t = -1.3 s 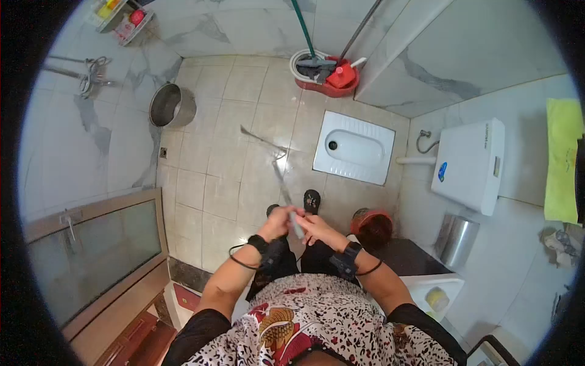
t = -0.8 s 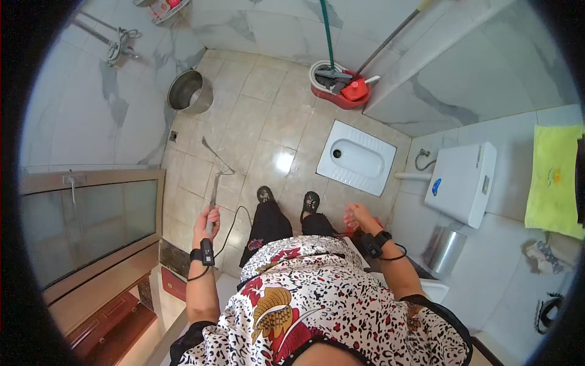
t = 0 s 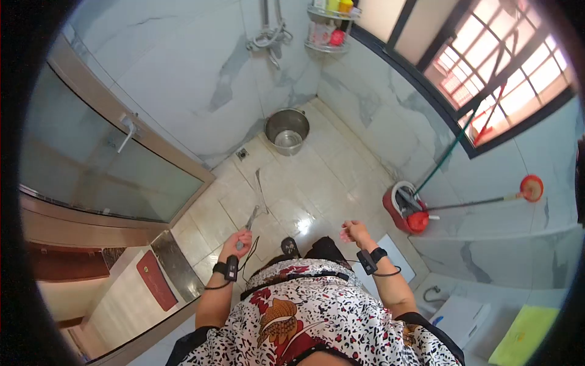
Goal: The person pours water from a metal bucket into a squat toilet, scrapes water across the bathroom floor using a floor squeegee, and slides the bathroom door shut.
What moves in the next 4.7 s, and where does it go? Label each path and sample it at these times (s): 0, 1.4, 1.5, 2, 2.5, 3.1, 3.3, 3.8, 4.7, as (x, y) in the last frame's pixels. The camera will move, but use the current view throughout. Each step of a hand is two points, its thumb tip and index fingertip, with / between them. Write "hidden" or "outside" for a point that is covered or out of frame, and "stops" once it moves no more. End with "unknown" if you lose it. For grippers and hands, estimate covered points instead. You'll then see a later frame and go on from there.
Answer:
gray floor squeegee: (254, 211) (223, 141) (220, 139) (218, 139) (236, 137) (252, 136) (249, 138) (245, 140) (292, 174)
left hand: (245, 229)/(246, 233) (216, 161)/(216, 162) (213, 160)/(213, 160) (211, 158)/(211, 159) (225, 153)/(229, 155) (247, 151)/(247, 154) (247, 156)/(247, 161) (243, 159)/(242, 166) (292, 203)/(290, 202)
right hand: (346, 222)/(343, 227) (270, 62)/(277, 60) (270, 61)/(276, 60) (274, 59)/(275, 59) (286, 69)/(285, 69) (262, 141)/(259, 152) (249, 144)/(243, 157) (247, 152)/(240, 163) (293, 192)/(289, 194)

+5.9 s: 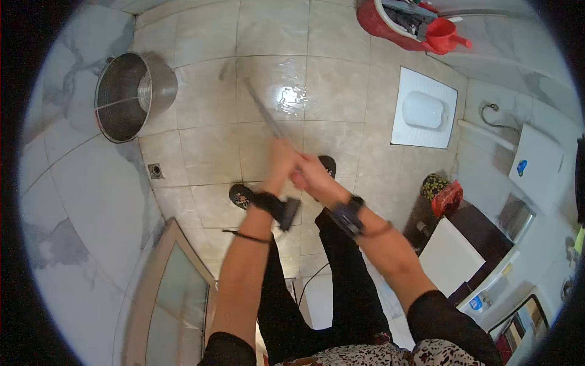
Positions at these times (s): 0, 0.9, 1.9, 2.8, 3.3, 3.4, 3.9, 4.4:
gray floor squeegee: (254, 94) (251, 156) (260, 193) (319, 170) (438, 149) (434, 146) (417, 142) (435, 158)
left hand: (303, 153)/(292, 150) (294, 195)/(288, 193) (308, 216)/(301, 216) (354, 192)/(348, 195) (441, 180)/(438, 179) (441, 185)/(436, 182) (420, 174)/(414, 171) (437, 189)/(435, 192)
right hand: (294, 154)/(290, 162) (299, 204)/(296, 212) (298, 222)/(300, 220) (357, 202)/(360, 207) (457, 188)/(456, 194) (450, 191)/(449, 196) (441, 177)/(440, 184) (449, 197)/(448, 204)

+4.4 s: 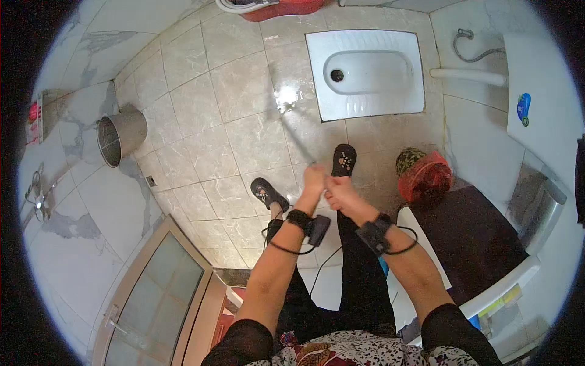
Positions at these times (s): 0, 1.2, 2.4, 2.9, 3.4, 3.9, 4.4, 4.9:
gray floor squeegee: (287, 128) (337, 119) (356, 134) (388, 97) (392, 113) (391, 97) (402, 86) (425, 83)
left hand: (323, 167)/(325, 172) (375, 161)/(369, 161) (397, 172)/(395, 172) (422, 138)/(422, 147) (431, 142)/(432, 150) (427, 132)/(427, 142) (438, 129)/(441, 139) (447, 132)/(450, 144)
right hand: (326, 178)/(326, 188) (378, 161)/(376, 172) (409, 182)/(408, 190) (428, 153)/(426, 154) (438, 152)/(437, 163) (432, 145)/(431, 151) (440, 145)/(438, 146) (450, 147)/(449, 146)

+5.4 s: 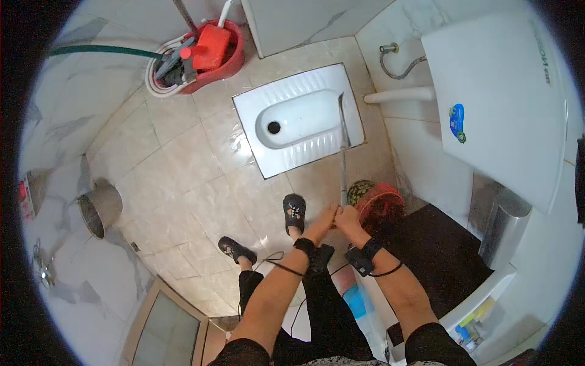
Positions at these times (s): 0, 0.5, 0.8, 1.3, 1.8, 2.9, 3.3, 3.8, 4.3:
gray floor squeegee: (344, 156) (315, 91) (269, 125) (223, 130) (211, 134) (159, 215) (212, 173) (182, 188) (246, 171)
left hand: (340, 205)/(344, 209) (306, 180)/(312, 182) (276, 200)/(284, 202) (255, 200)/(265, 201) (238, 215)/(247, 216) (189, 213)/(203, 212) (255, 192)/(259, 195) (223, 204)/(228, 207) (287, 204)/(291, 211)
right hand: (337, 208)/(342, 215) (336, 143)/(340, 142) (321, 172)/(319, 158) (279, 146)/(269, 135) (266, 150)/(254, 137) (187, 226)/(191, 226) (256, 204)/(258, 208) (218, 216)/(218, 218) (270, 225)/(268, 226)

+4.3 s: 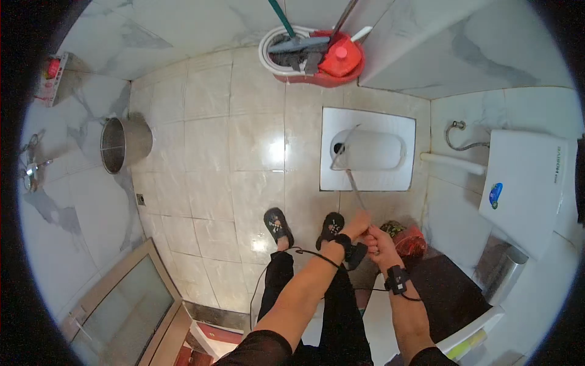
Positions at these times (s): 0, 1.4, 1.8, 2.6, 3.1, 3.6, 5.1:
gray floor squeegee: (351, 177) (254, 100) (318, 151) (352, 117) (372, 139) (368, 167) (354, 185)
left hand: (368, 216)/(367, 223) (272, 125)/(270, 130) (337, 196)/(330, 195) (374, 150)/(365, 158) (380, 181)/(368, 180) (365, 212)/(361, 210) (369, 225)/(366, 233)
right hand: (369, 227)/(367, 227) (280, 122)/(281, 128) (350, 194)/(345, 195) (382, 158)/(379, 160) (386, 191)/(384, 194) (371, 212)/(368, 210) (380, 232)/(375, 228)

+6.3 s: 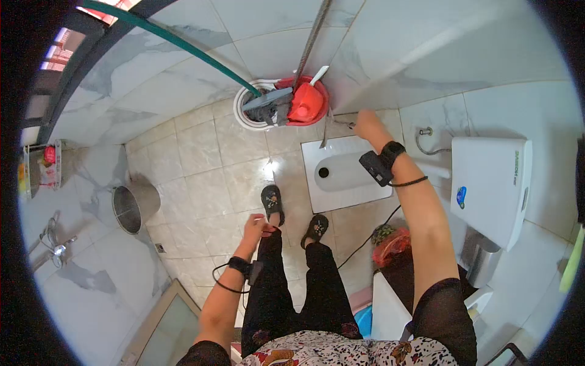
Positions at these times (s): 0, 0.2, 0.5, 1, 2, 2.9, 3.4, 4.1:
gray floor squeegee: (340, 122) (344, 104) (341, 88) (327, 70) (327, 70) (327, 70) hidden hidden
red plastic water ladle: (305, 102) (305, 102) (305, 102) (305, 102) (309, 101) (197, 251) (106, 259) (89, 238)
left hand: (263, 218)/(264, 216) (239, 221)/(241, 220) (238, 224)/(240, 224) (237, 219)/(239, 219) (218, 230)/(222, 232) (190, 339)/(193, 336) (155, 342)/(157, 339) (115, 319)/(118, 316)
right hand: (356, 123)/(362, 122) (350, 97)/(355, 99) (344, 66)/(343, 64) (343, 59)/(335, 43) (318, 108)/(317, 110) (221, 294)/(226, 291) (114, 284)/(115, 284) (92, 254)/(92, 252)

